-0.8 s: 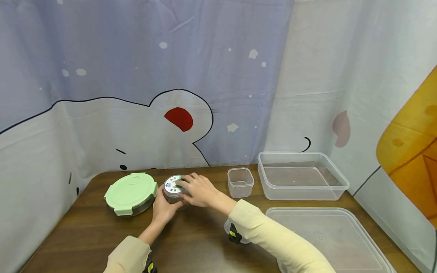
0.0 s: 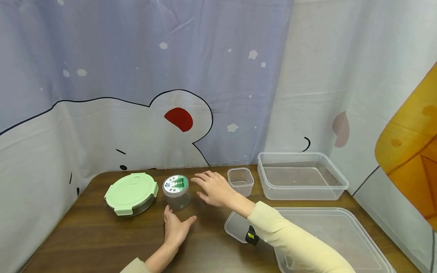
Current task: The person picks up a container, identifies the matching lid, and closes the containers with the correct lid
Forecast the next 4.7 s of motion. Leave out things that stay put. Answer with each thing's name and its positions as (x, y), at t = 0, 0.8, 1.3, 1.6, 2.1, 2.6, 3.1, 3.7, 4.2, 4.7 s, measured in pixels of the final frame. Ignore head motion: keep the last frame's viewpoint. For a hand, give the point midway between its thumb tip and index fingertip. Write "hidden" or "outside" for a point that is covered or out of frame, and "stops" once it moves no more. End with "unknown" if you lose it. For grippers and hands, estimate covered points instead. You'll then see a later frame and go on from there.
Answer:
small clear square container: (241, 182) (241, 182) (241, 182) (241, 182) (241, 182) (242, 181) (235, 185) (229, 191) (225, 193) (222, 193)
left hand: (181, 209) (212, 199) (221, 187) (225, 184) (231, 180) (235, 181) (229, 186) (223, 191) (220, 192) (217, 192)
right hand: (195, 185) (224, 180) (239, 175) (243, 178) (245, 188) (244, 201) (243, 207) (245, 211) stops

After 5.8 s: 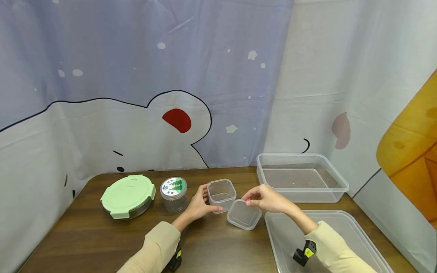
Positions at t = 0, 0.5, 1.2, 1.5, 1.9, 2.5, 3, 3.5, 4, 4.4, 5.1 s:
small clear square lid: (244, 215) (246, 198) (232, 174) (225, 173) (220, 182) (220, 188) stops
right hand: (244, 202) (248, 188) (237, 169) (229, 170) (222, 184) (221, 195) (221, 195) (219, 187) (216, 188) stops

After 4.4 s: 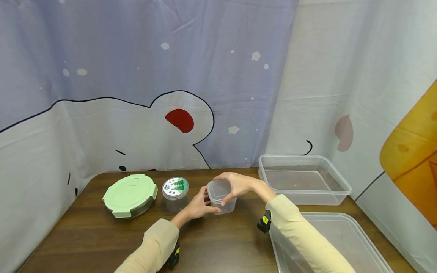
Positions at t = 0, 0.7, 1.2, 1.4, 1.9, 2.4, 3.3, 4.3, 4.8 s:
small clear square container: (222, 199) (222, 199) (222, 199) (222, 199) (222, 199) (222, 199) (222, 199) (214, 198) (208, 195)
small clear square lid: (221, 190) (221, 190) (222, 191) (222, 190) (221, 191) (220, 190) (220, 191) (213, 191) (208, 188)
right hand: (217, 190) (218, 191) (218, 191) (218, 191) (218, 192) (219, 192) (218, 192) (211, 194) (208, 190)

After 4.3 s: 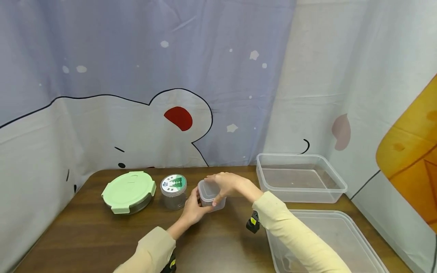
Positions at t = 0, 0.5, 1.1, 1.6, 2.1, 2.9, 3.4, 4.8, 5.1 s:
small clear square container: (212, 196) (206, 192) stops
left hand: (207, 195) (199, 193) (196, 198) (206, 211) (228, 213) (239, 191) (255, 187) (262, 179) (255, 178)
right hand: (209, 191) (206, 187) (204, 188) (202, 188) (209, 176) (247, 172) (282, 176) (336, 176) (331, 178)

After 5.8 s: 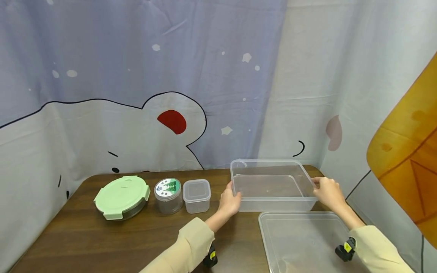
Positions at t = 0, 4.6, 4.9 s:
large clear rectangular lid: (316, 248) (315, 239) (313, 230)
left hand: (235, 185) (259, 225) (255, 215)
right hand: (312, 183) (348, 211) (345, 199)

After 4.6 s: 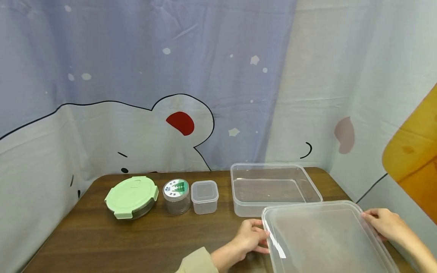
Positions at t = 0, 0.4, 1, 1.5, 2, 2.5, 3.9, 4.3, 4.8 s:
large clear rectangular lid: (325, 242) (322, 232) (302, 207) (292, 189) (279, 180) (275, 180) stops
left hand: (267, 227) (263, 216) (246, 187) (240, 177) (234, 170) (231, 173) (234, 175) stops
right hand: (358, 215) (355, 202) (338, 187) (325, 172) (313, 165) (308, 167) (307, 169) stops

